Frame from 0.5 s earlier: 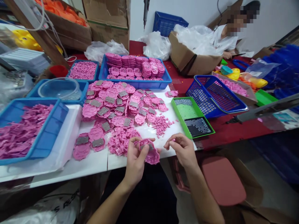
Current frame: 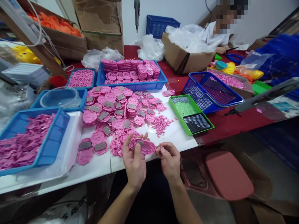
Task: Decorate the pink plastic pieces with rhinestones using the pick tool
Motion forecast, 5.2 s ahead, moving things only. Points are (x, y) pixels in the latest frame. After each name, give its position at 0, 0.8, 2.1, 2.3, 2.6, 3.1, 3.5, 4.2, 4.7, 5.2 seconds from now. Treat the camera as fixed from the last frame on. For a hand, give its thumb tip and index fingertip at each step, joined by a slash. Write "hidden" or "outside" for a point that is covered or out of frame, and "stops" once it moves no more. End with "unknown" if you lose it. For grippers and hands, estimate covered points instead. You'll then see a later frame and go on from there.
pink plastic toy shell with grey panel: (143, 146) (147, 149) (155, 160) (155, 157) (156, 158) (150, 153) (153, 153) (152, 155) (154, 156) (151, 153)
left hand: (139, 143)/(131, 134) (144, 146)/(139, 140) (162, 154)/(155, 139) (156, 147)/(156, 141) (157, 147)/(159, 148) (152, 144)/(151, 143) (154, 147)/(151, 144) (155, 150)/(150, 145) (157, 149)/(153, 146) (153, 146)/(149, 142)
right hand: (160, 147)/(160, 145) (161, 149)/(158, 151) (148, 136)/(149, 141) (133, 133)/(132, 135) (130, 128)/(131, 132) (165, 131)/(167, 129) (164, 144)/(164, 143) (161, 148)/(160, 145) (162, 146)/(162, 144) (163, 143)/(163, 141)

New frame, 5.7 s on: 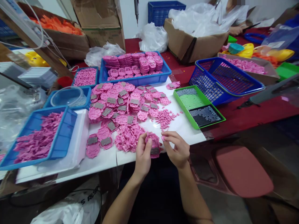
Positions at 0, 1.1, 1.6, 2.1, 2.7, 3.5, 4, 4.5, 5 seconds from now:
pink plastic toy shell with grey panel: (153, 145) (155, 144) (155, 142) (157, 144) (159, 144) (159, 143) (157, 145) (158, 137) (173, 81)
left hand: (150, 138)/(149, 135) (150, 138)/(155, 134) (154, 139)/(158, 137) (152, 143)/(157, 137) (153, 145)/(161, 139) (156, 145)/(156, 139) (154, 147)/(157, 142) (156, 139)/(153, 133) (164, 143)/(168, 139)
right hand: (164, 141)/(162, 138) (159, 140)/(153, 131) (160, 144)/(154, 135) (158, 145)/(156, 134) (161, 145)/(158, 140) (164, 144)/(160, 139) (163, 147)/(157, 142) (163, 136)/(160, 128) (175, 81)/(177, 77)

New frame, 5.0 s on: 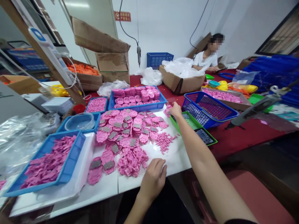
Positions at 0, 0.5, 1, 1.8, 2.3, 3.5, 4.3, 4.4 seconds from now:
pink plastic toy shell with grey panel: hidden (158, 120) (163, 169) (159, 170) (161, 172) (162, 170) (162, 166) (162, 165)
left hand: (165, 166)/(168, 161) (166, 168)/(169, 160) (157, 166)/(154, 150) (159, 161)/(158, 159) (163, 166)/(166, 167) (162, 166)/(164, 167) (161, 161)/(162, 161) (160, 161)/(162, 161)
right hand: (171, 108)/(172, 105) (160, 125)/(160, 117) (169, 164)/(151, 160) (158, 141)/(157, 143) (162, 163)/(161, 165) (164, 161)/(163, 166) (127, 152)/(127, 155) (128, 152)/(128, 155)

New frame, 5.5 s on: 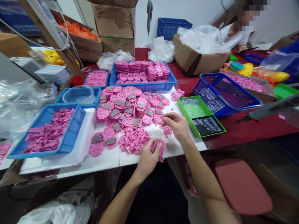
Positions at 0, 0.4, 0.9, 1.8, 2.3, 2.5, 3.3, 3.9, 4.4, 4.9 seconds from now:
pink plastic toy shell with grey panel: (159, 147) (155, 148) (154, 144) (157, 147) (157, 146) (159, 147) (158, 149) (157, 146) (160, 144) (159, 143)
left hand: (163, 143)/(161, 142) (158, 140)/(156, 139) (158, 141)/(152, 136) unknown
right hand: (163, 118)/(163, 117) (166, 129)/(166, 123) (164, 143)/(163, 137) (164, 148)/(163, 142) (162, 141)/(160, 135) (164, 140)/(162, 134) (160, 143)/(156, 135) (160, 147)/(158, 137) stops

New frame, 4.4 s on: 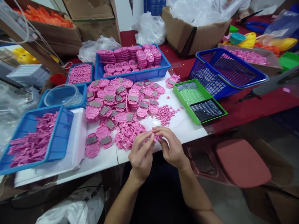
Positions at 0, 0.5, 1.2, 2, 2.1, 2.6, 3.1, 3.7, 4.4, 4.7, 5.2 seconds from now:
pink plastic toy shell with grey panel: (156, 138) (156, 137) (157, 139) (172, 78) (170, 78) (176, 78) stops
pink plastic toy shell with grey panel: hidden hidden hidden hidden hidden (159, 82) (160, 138) (159, 147) (166, 148) (165, 149) (159, 150)
left hand: (152, 141)/(156, 135) (150, 141)/(153, 136) (151, 141)/(153, 137) (162, 138)/(161, 129) (162, 139)/(163, 131) (161, 140)/(158, 130) (164, 139)/(157, 135) (165, 141)/(158, 138) (170, 143)/(170, 147) (170, 144)/(170, 149) (162, 141)/(163, 145)
right hand: (159, 140)/(154, 135) (158, 140)/(154, 133) (159, 141)/(156, 137) (171, 71)/(174, 73) (168, 74)/(170, 75) (158, 91)/(155, 81) (163, 97)/(163, 100) (162, 109)/(161, 109) (164, 138)/(168, 142) (163, 140)/(169, 144) (156, 137)/(163, 141)

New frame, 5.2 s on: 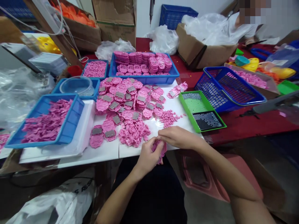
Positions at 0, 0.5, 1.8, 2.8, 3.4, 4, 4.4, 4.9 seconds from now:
pink plastic toy shell with grey panel: (160, 149) (162, 151) (156, 140) (158, 142) (163, 143) (161, 141) (157, 145) (155, 146)
left hand: (165, 141)/(164, 146) (166, 143)/(165, 148) (152, 136)/(149, 128) (156, 139)/(159, 135) (158, 144)/(164, 139) (158, 147)/(162, 139) (153, 146)/(157, 141) (153, 148)/(156, 143)
right hand: (159, 137)/(164, 142) (147, 129)/(147, 130) (164, 131)/(164, 130) (160, 142)/(160, 137) (164, 144)/(161, 137) (162, 145)/(160, 139) (161, 150)/(158, 144) (162, 150)/(156, 145)

